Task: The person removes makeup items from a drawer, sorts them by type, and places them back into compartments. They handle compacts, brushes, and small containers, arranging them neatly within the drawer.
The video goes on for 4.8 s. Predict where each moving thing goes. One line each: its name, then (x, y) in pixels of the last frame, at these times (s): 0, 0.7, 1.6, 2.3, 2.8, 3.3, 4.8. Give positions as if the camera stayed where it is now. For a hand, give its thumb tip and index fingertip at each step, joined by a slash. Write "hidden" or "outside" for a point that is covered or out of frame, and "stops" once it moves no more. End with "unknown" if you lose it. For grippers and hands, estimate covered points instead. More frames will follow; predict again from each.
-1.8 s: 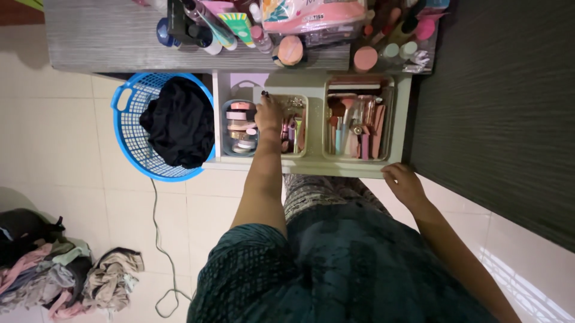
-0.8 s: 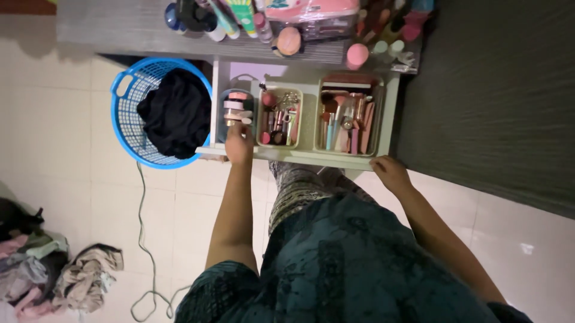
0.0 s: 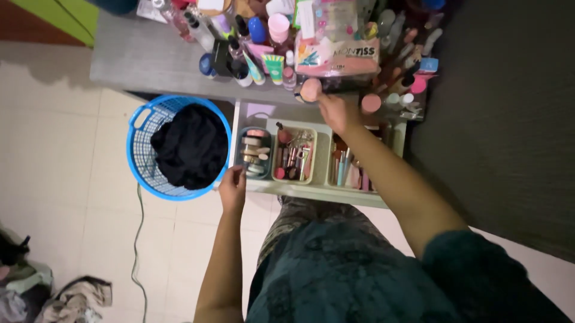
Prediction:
round pink makeup puff: (311, 90) (311, 92) (344, 163) (344, 183) (340, 181) (339, 174) hidden
round tan makeup puff: hidden hidden (315, 95) (315, 95) (315, 95) (315, 95) (338, 180)
left hand: (245, 174)/(242, 169) (231, 154)/(230, 147) (271, 159)/(273, 154) (264, 177)/(264, 172) (262, 176)/(261, 171) (259, 178)/(258, 172) (246, 172)/(246, 168)
right hand: (320, 105)/(318, 100) (320, 93)/(314, 86) (348, 166)/(348, 165) (347, 177)/(343, 172) (341, 178)/(340, 175) (318, 107)/(318, 103) (340, 182)/(344, 185)

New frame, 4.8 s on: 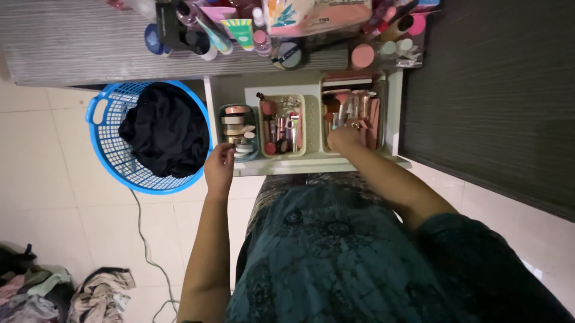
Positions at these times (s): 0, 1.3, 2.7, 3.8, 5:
round grey makeup puff: (288, 54) (284, 50) (330, 133) hidden hidden
round dark makeup puff: hidden hidden (276, 50) (327, 133) (331, 134)
left hand: (232, 151)/(232, 147) (223, 151)/(221, 146) (221, 162)/(218, 159) (238, 158)/(235, 153) (230, 166)/(229, 161)
right hand: (335, 142)/(339, 143) (293, 57)/(293, 52) (289, 59)/(278, 48) (327, 135)/(332, 132) (293, 45)/(292, 45)

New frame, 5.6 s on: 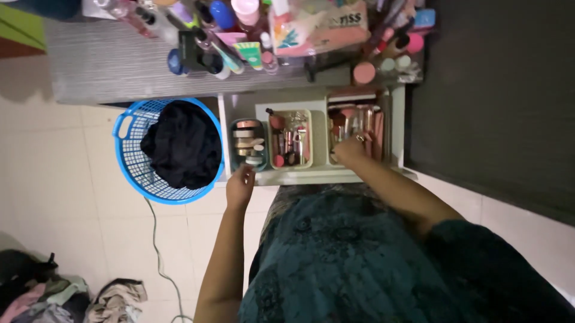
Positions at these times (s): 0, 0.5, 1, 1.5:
left hand: (254, 174)/(253, 170) (244, 165)/(244, 160) (251, 174)/(234, 162) (252, 173)/(237, 162)
right hand: (337, 156)/(342, 157) (331, 154)/(329, 145) (316, 160)/(307, 149) (322, 156)/(321, 152)

